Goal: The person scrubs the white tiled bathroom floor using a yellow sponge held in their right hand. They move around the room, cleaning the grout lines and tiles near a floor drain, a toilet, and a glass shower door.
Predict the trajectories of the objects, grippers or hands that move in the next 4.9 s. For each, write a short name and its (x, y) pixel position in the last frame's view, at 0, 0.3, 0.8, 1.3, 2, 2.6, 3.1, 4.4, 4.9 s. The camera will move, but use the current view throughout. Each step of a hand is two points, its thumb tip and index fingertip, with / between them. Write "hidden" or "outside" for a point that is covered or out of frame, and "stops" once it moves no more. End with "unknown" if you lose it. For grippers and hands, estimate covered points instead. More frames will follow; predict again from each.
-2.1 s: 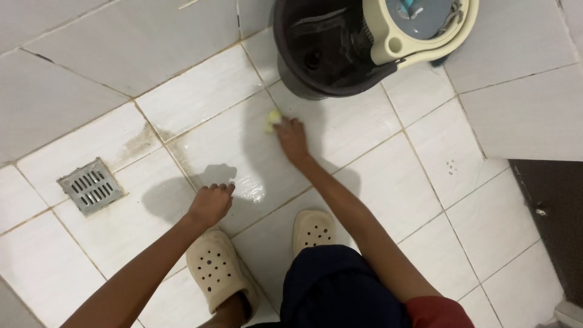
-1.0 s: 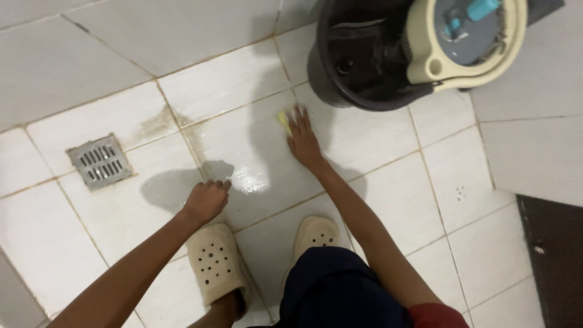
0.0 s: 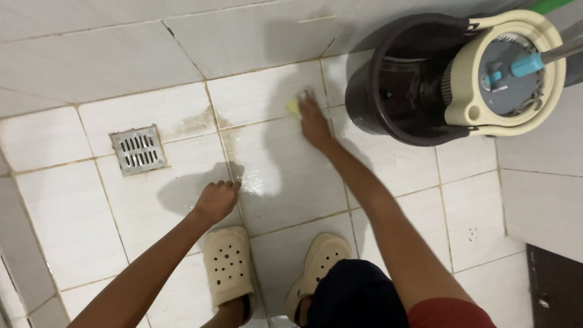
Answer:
yellow sponge: (295, 108) (269, 167) (324, 123) (269, 128) (296, 74) (290, 144) (237, 117) (233, 163) (302, 151)
left hand: (234, 195)/(235, 188) (234, 197)/(236, 190) (239, 197)/(239, 192) (229, 201)/(230, 195) (223, 203)/(224, 197) (225, 201)/(226, 193) (220, 205)/(221, 199) (207, 208)/(208, 198) (163, 233)/(163, 224)
right hand: (302, 117)/(298, 99) (278, 167)/(269, 158) (328, 128)/(323, 119) (279, 138)/(275, 112) (297, 88)/(308, 69) (300, 148)/(292, 137) (260, 112)/(257, 99) (238, 172)/(235, 168) (311, 158)/(305, 150)

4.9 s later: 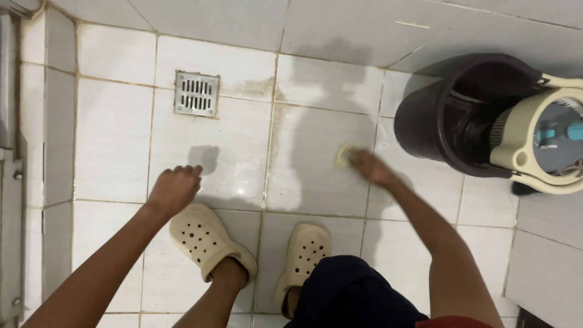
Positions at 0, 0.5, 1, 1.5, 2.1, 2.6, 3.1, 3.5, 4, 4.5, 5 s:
yellow sponge: (344, 155) (263, 117) (294, 172) (327, 119) (333, 179) (321, 147) (306, 194) (350, 192) (323, 117) (265, 140) (350, 123)
left hand: (197, 185)/(198, 177) (216, 181)/(218, 172) (208, 188)/(210, 181) (214, 187)/(216, 182) (217, 183)/(217, 179) (226, 177)/(228, 169) (234, 173)/(239, 168) (242, 167)/(247, 162) (207, 172)/(213, 163) (198, 172)/(204, 164) (196, 163)/(201, 156)
right hand: (352, 163)/(346, 155) (278, 114)/(273, 107) (302, 181)/(295, 173) (324, 130)/(329, 121) (328, 183)/(334, 169) (323, 155)/(328, 145) (311, 206)/(304, 195) (357, 200)/(356, 187) (318, 128)/(326, 115) (267, 151)/(264, 134) (350, 136)/(350, 121)

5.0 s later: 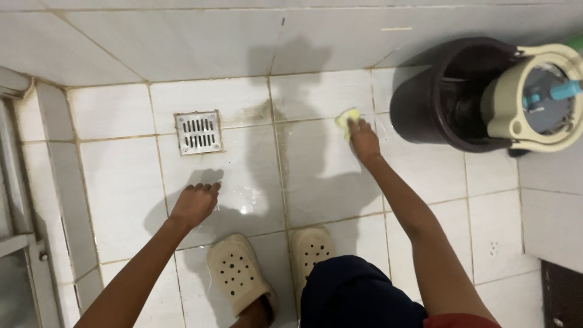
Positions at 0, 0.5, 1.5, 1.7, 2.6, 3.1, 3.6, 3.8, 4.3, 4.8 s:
yellow sponge: (348, 121) (265, 101) (281, 105) (246, 131) (275, 104) (250, 181) (325, 95) (279, 86) (238, 170) (308, 122)
left hand: (213, 196)/(215, 188) (199, 201)/(200, 194) (198, 207)/(200, 202) (195, 210)/(197, 202) (198, 209)/(201, 199) (208, 203)/(211, 193) (207, 202)/(209, 195) (198, 206)/(200, 201) (196, 208)/(201, 198) (202, 211)/(207, 201)
right hand: (350, 133)/(347, 119) (270, 115)/(264, 102) (285, 117)/(281, 108) (256, 143)/(248, 137) (283, 116)/(274, 106) (248, 183)/(254, 173) (327, 108)/(323, 97) (285, 95)/(280, 90) (244, 177)/(243, 169) (313, 132)/(308, 124)

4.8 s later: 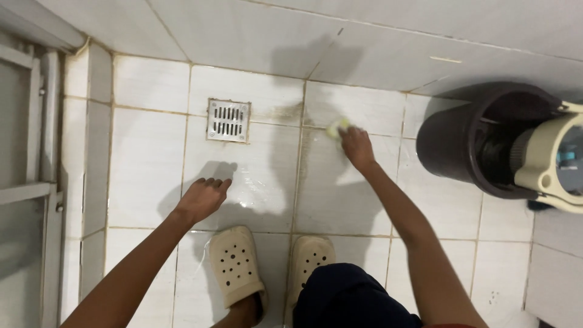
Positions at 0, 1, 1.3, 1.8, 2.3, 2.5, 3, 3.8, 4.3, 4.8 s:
yellow sponge: (338, 128) (306, 180) (307, 131) (231, 162) (327, 189) (362, 190) (258, 166) (312, 145) (235, 151) (276, 184)
left hand: (221, 192)/(227, 184) (203, 212)/(208, 204) (197, 216)/(202, 208) (210, 209)/(215, 200) (221, 192)/(226, 186) (233, 195)/(239, 189) (201, 194)/(210, 186) (198, 192)/(205, 183) (195, 193)/(202, 185) (203, 190)/(209, 182)
right hand: (341, 139)/(337, 130) (312, 184)/(307, 181) (315, 140)/(307, 133) (242, 170)/(233, 165) (334, 198)/(330, 191) (363, 202)/(361, 185) (262, 179)/(257, 170) (312, 156)/(312, 144) (242, 162)/(238, 155) (278, 196)/(273, 187)

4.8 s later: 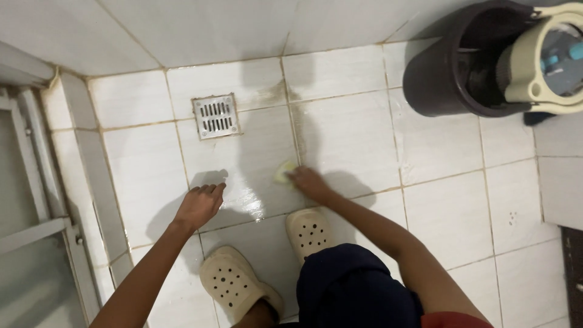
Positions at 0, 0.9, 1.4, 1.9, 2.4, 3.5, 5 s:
yellow sponge: (286, 172) (239, 153) (293, 139) (254, 78) (247, 70) (221, 151) (265, 142)
left hand: (218, 196)/(222, 187) (217, 197)/(221, 188) (214, 196)/(217, 187) (210, 202)/(214, 191) (208, 201)/(213, 189) (201, 206)/(204, 194) (208, 208)/(213, 194)
right hand: (291, 183)/(284, 176) (250, 163)/(243, 157) (299, 145)/(292, 140) (257, 90)/(254, 82) (256, 80)/(249, 69) (232, 158)/(225, 156) (269, 151)/(264, 140)

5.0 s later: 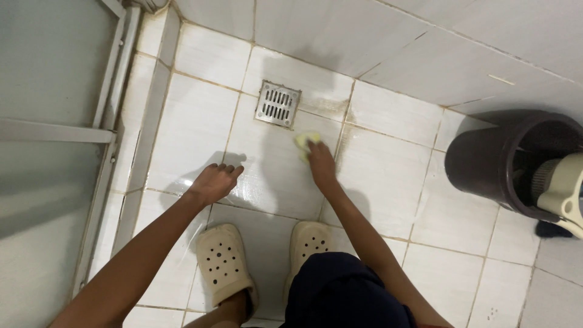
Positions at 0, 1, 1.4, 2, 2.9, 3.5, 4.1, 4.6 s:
yellow sponge: (307, 143) (295, 96) (323, 165) (238, 123) (210, 164) (268, 178) (203, 153) (253, 155)
left hand: (232, 179)/(241, 169) (228, 176)/(230, 172) (252, 181)/(255, 175) (218, 197)/(217, 196) (205, 210)/(205, 208) (219, 196)/(220, 194) (203, 197)/(205, 190) (200, 202)/(201, 195)
right hand: (307, 153)/(307, 141) (299, 107)/(295, 96) (320, 176)/(323, 165) (242, 126)/(246, 120) (207, 168)/(217, 159) (276, 188)/(268, 185) (210, 161)/(205, 156) (258, 172)/(256, 160)

